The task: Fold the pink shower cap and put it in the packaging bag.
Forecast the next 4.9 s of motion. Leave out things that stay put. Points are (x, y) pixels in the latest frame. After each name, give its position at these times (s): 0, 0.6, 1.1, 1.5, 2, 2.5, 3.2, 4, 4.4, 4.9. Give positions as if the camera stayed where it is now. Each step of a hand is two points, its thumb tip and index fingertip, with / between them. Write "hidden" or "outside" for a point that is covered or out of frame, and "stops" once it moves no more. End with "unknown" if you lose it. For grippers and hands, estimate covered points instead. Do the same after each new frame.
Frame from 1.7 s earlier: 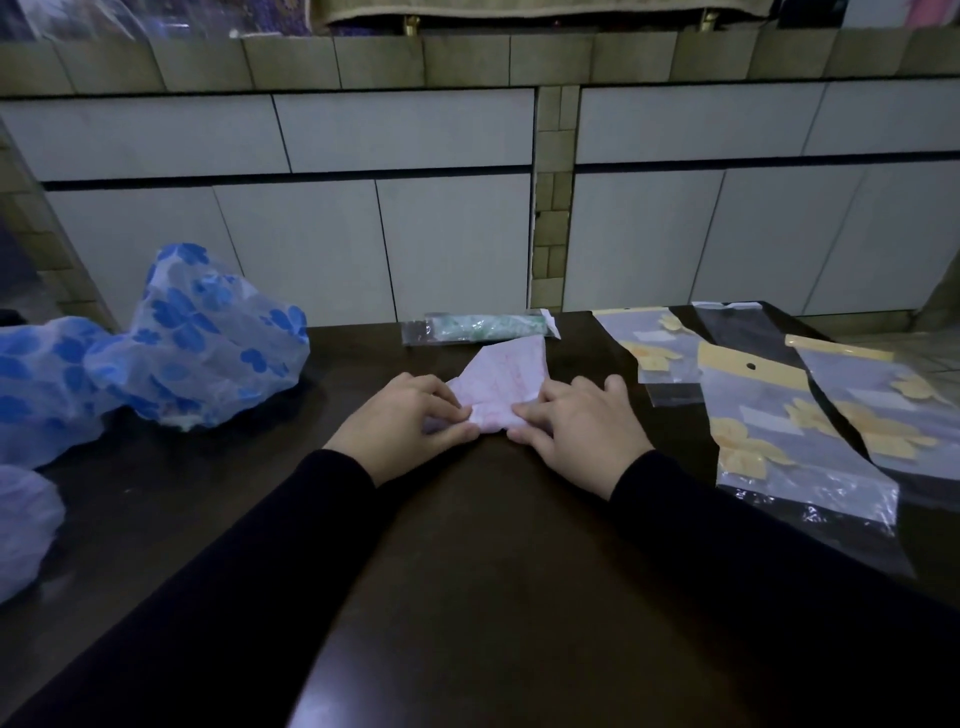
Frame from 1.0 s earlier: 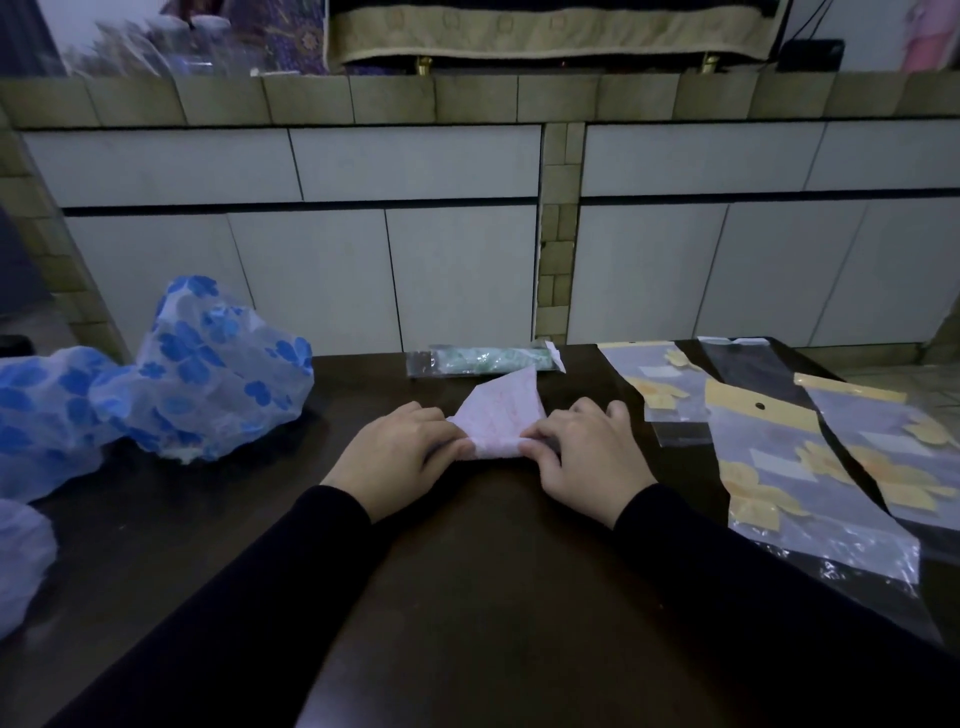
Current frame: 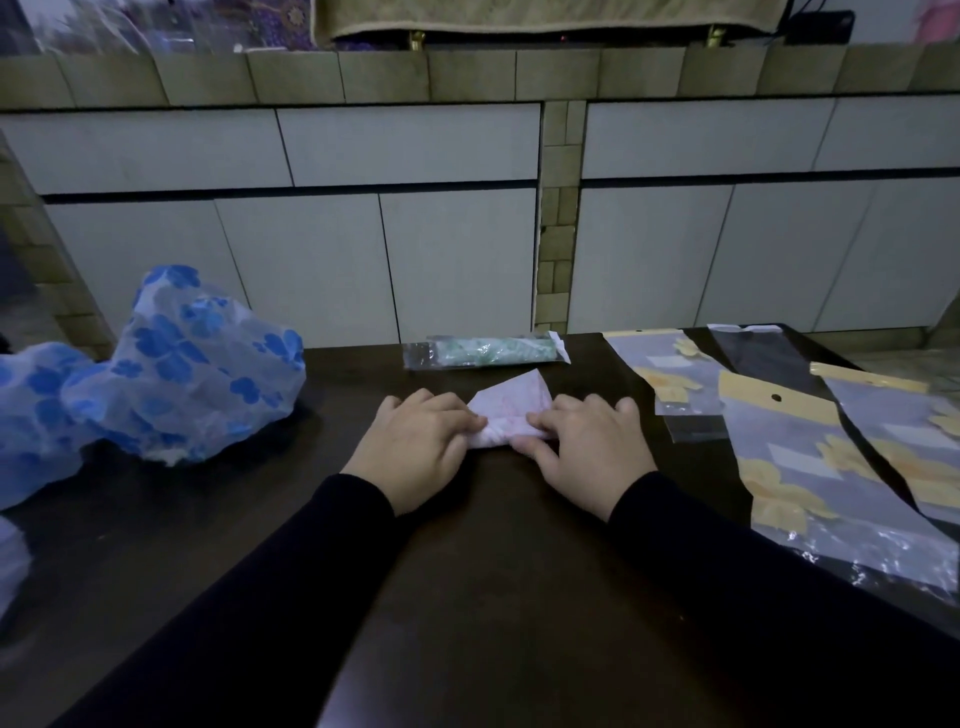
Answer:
pink shower cap: (509, 413) (510, 416) (509, 432) (515, 430) (513, 431) (515, 430) (538, 448) (565, 451) (494, 413) (405, 425)
packaging bag with yellow header: (828, 477) (828, 477) (828, 477) (828, 477) (828, 477) (828, 477) (828, 477) (757, 413) (571, 345) (486, 463)
left hand: (469, 426)/(489, 418) (490, 430)/(481, 428) (485, 411)/(486, 408) (491, 431)/(499, 411) (493, 414)/(491, 413) (482, 412)/(493, 412) (523, 457)/(528, 441) (547, 464)/(553, 443) (487, 427)/(484, 404) (420, 396)/(419, 396)
right hand: (516, 423)/(525, 404) (530, 416)/(527, 418) (535, 403)/(546, 402) (534, 419)/(533, 412) (536, 407)/(539, 415) (528, 429)/(534, 409) (559, 457)/(554, 422) (756, 468)/(755, 474) (631, 362)/(631, 356) (499, 490)/(482, 490)

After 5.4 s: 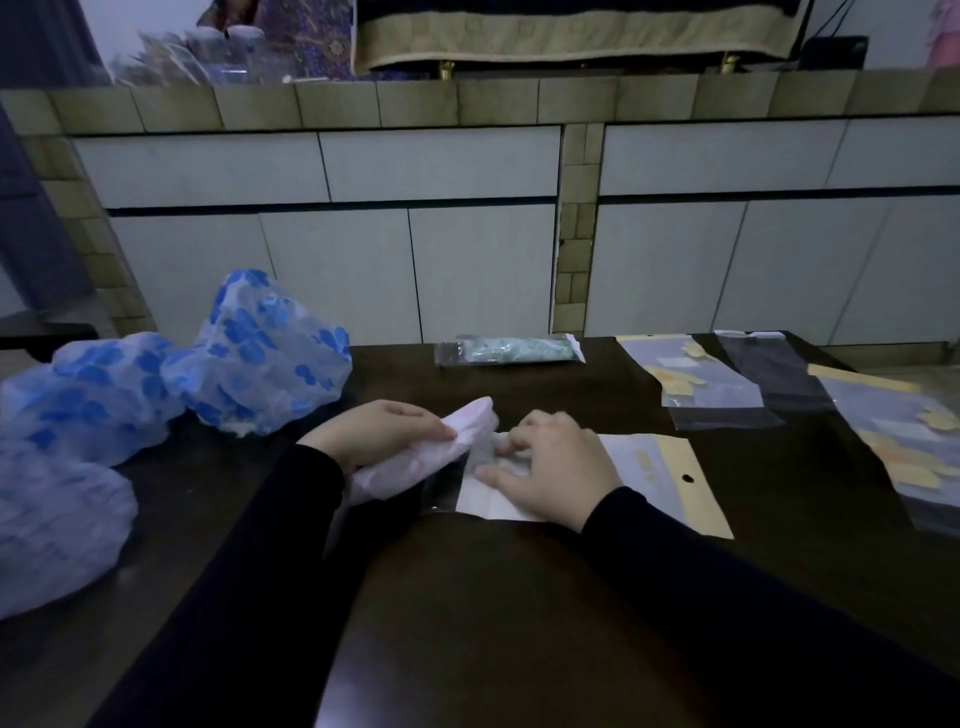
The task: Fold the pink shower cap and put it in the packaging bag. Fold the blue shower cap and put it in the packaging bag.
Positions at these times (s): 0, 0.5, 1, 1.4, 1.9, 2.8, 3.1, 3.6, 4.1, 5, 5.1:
pink shower cap: (426, 452) (423, 463) (423, 472) (452, 456) (448, 448) (442, 436) hidden hidden hidden hidden hidden
packaging bag with yellow header: (607, 477) (619, 473) (616, 446) (588, 439) (579, 446) (557, 451) (560, 453) (556, 419) (541, 386) stops
blue floral shower cap: (261, 357) (261, 357) (261, 357) (261, 357) (261, 357) (261, 357) (261, 357) (261, 357) (261, 357) (273, 349) (284, 340)
left hand: (454, 433)/(457, 441) (451, 442)/(451, 451) (451, 460)/(451, 461) (461, 449)/(456, 449) (492, 461)/(492, 454) (450, 421)/(437, 409) (455, 375)/(464, 407) (409, 423)/(395, 404) (410, 421)/(395, 403) (248, 410)/(218, 336) (248, 395)/(223, 335)
right hand: (473, 462)/(492, 447) (505, 447)/(511, 438) (522, 428)/(522, 414) (507, 450)/(498, 434) (497, 469)/(485, 432) (516, 451)/(504, 412) (510, 450)/(499, 412) (520, 416)/(507, 387) (524, 396)/(503, 361) (303, 402)/(312, 382) (315, 386)/(322, 378)

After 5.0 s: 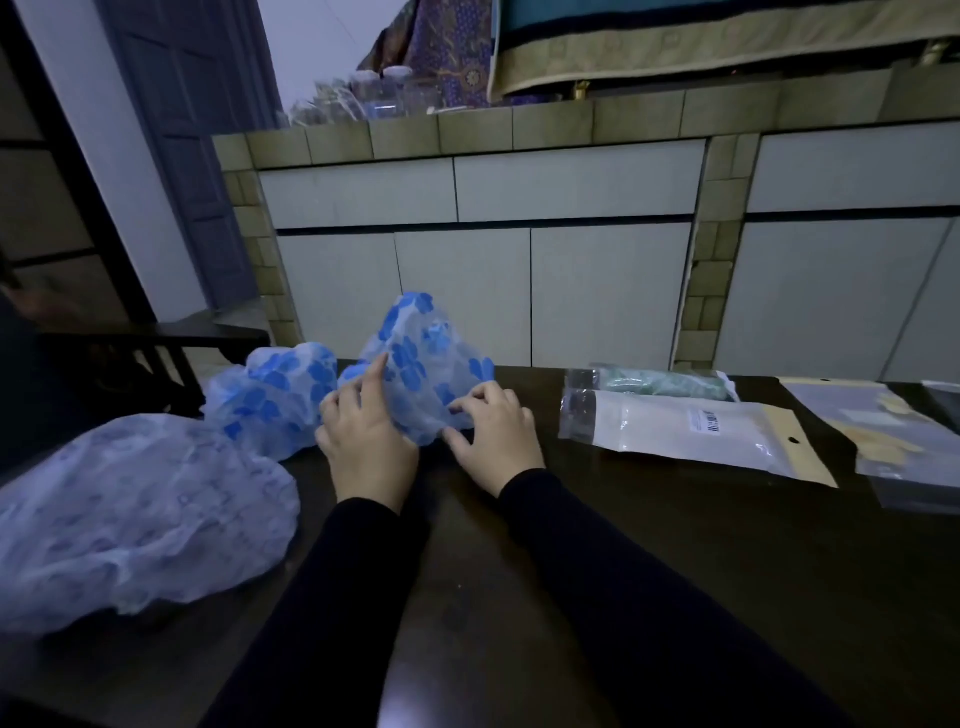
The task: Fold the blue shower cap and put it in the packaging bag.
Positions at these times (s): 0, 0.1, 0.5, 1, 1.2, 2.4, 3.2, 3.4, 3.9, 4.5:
blue floral shower cap: (420, 368) (431, 360) (480, 423) (632, 469) (648, 468) (657, 547) (684, 595) (696, 616) (707, 627) (698, 650)
left hand: (395, 425)/(377, 353) (397, 411)/(382, 353) (449, 339)/(418, 367) (570, 376)/(547, 402) (560, 400)/(541, 420) (646, 461)/(606, 429) (647, 450)/(603, 433) (735, 602)/(635, 479) (720, 623)/(631, 468) (681, 630)/(630, 486)
right hand: (443, 422)/(450, 402) (457, 408)/(462, 400) (558, 351)/(552, 385) (718, 356)/(686, 393) (736, 419)/(719, 432) (677, 419)/(665, 383) (736, 478)/(724, 502) (717, 532)/(702, 515) (747, 550)/(731, 494) (700, 600)/(749, 559)

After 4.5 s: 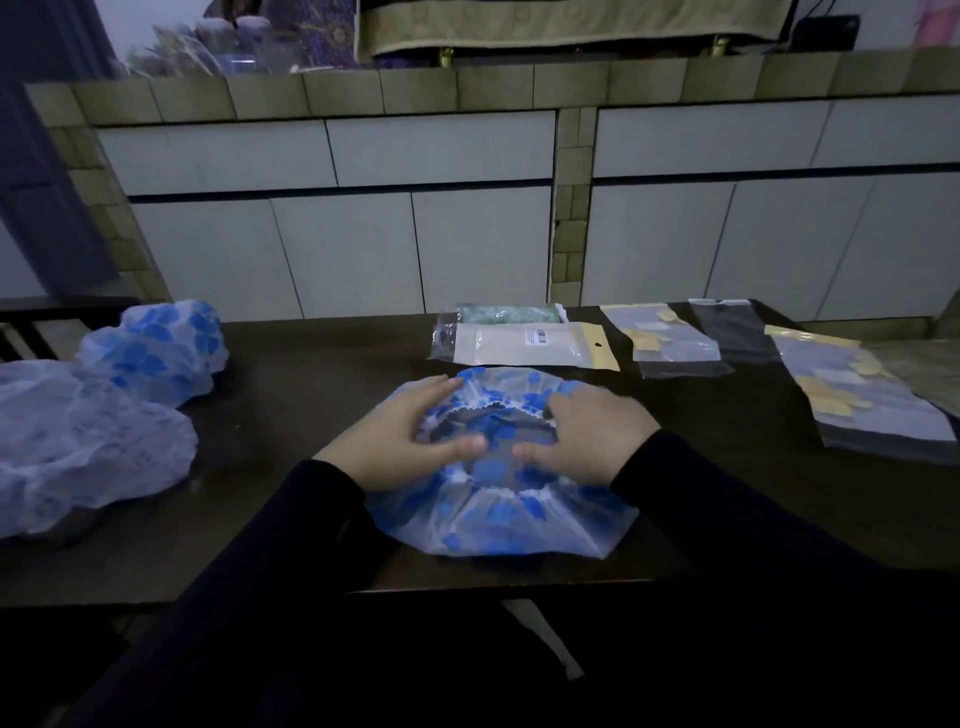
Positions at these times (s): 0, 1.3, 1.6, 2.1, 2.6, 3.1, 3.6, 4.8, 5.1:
blue floral shower cap: (502, 462) (505, 465) (502, 463) (495, 424) (493, 422) (472, 439) (464, 442) (459, 494) (425, 451)
left hand: (487, 448)/(467, 376) (480, 489)/(466, 451) (456, 496)/(442, 490) (412, 451)/(415, 450) (375, 406)/(373, 416) (390, 418)/(370, 412) (466, 421)/(462, 391) (438, 435)/(429, 409) (390, 421)/(369, 414)
right hand: (511, 440)/(550, 416) (577, 424)/(559, 421) (596, 537)/(559, 474) (584, 484)/(568, 445) (574, 409)/(573, 399) (540, 403)/(556, 430) (471, 423)/(466, 391) (438, 449)/(434, 417) (412, 441)/(408, 419)

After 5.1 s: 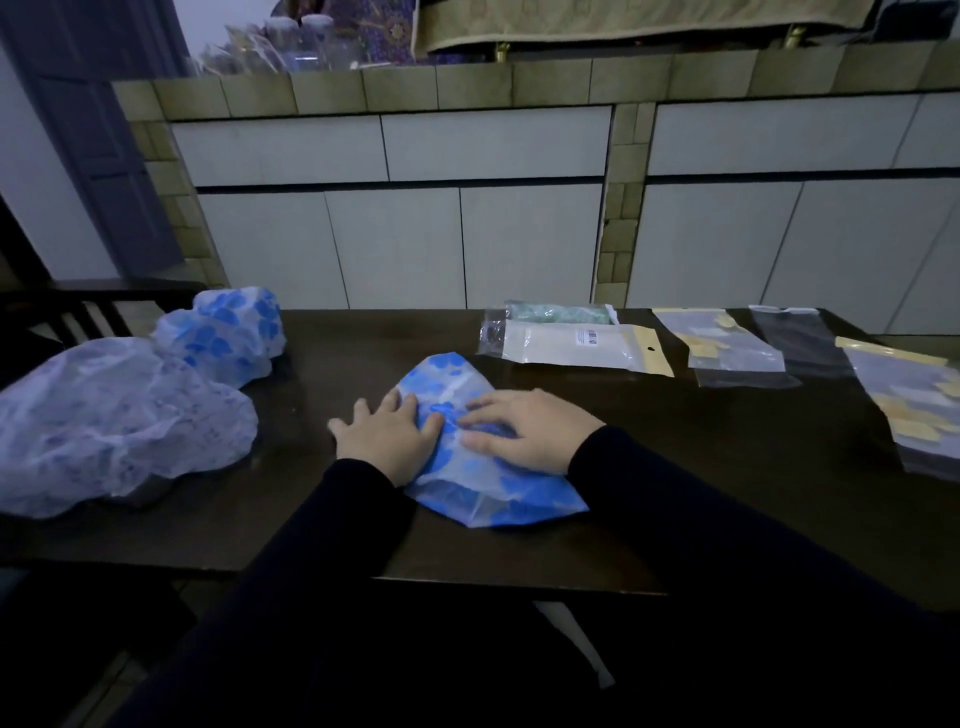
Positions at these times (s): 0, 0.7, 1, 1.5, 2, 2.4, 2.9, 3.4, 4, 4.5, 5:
blue floral shower cap: (473, 446) (469, 437) (472, 435) (466, 421) (470, 425) (466, 426) (466, 416) (466, 415) (464, 416) (462, 407) (462, 406)
left hand: (439, 414)/(417, 405) (510, 491)/(496, 484) (529, 499)/(503, 489) (493, 480)/(473, 490) (483, 469)/(468, 486) (478, 470)/(498, 472) (488, 477)/(478, 479) (470, 452)/(459, 467) (467, 466)/(463, 464) (453, 451)/(447, 455) (445, 422)/(434, 433)
right hand: (462, 435)/(457, 412) (538, 489)/(526, 479) (551, 528)/(534, 496) (534, 487)/(532, 476) (519, 428)/(545, 461) (523, 462)/(521, 457) (520, 455)/(523, 452) (514, 435)/(521, 450) (517, 437)/(511, 440) (504, 432)/(506, 436) (508, 413)/(514, 432)

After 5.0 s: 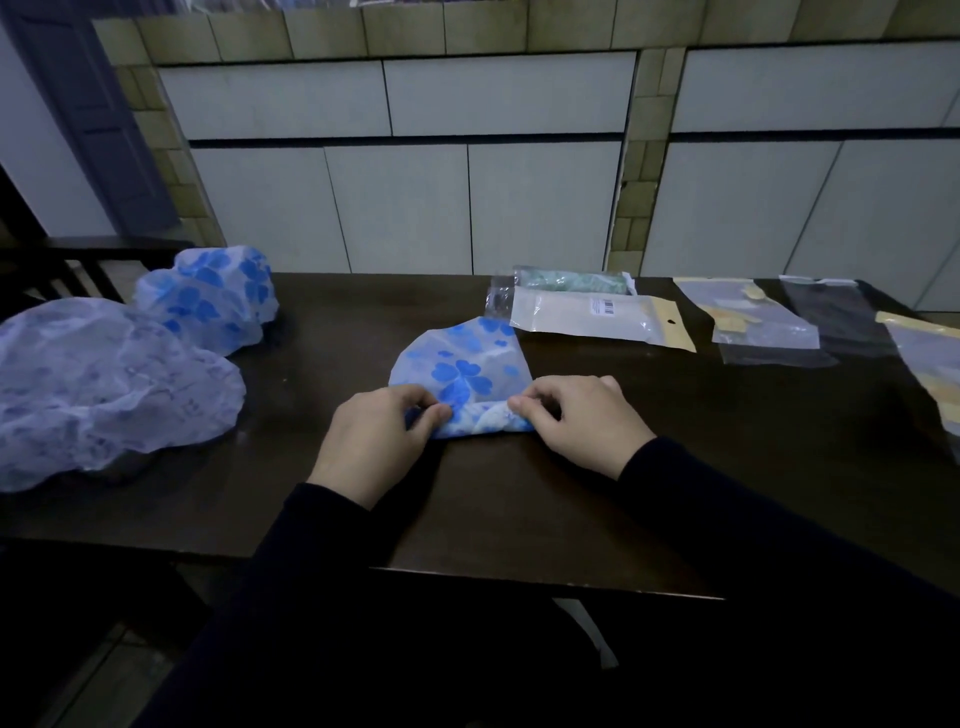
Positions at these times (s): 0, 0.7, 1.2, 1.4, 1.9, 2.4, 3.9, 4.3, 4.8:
blue floral shower cap: (465, 380) (461, 376) (465, 373) (472, 374) (476, 371) (479, 369) stops
left hand: (445, 397)/(433, 409) (456, 432)/(442, 413) (443, 412)/(440, 413) (449, 396)/(440, 415) (454, 387)/(439, 393) (466, 414)/(474, 396) (455, 391)/(465, 396) (461, 404)/(463, 379) (463, 400)/(467, 387)
right hand: (515, 388)/(521, 410) (507, 405)/(503, 394) (513, 395)/(511, 398) (521, 384)/(526, 404) (514, 375)/(516, 373) (515, 402)/(497, 376) (516, 378)/(509, 376) stops

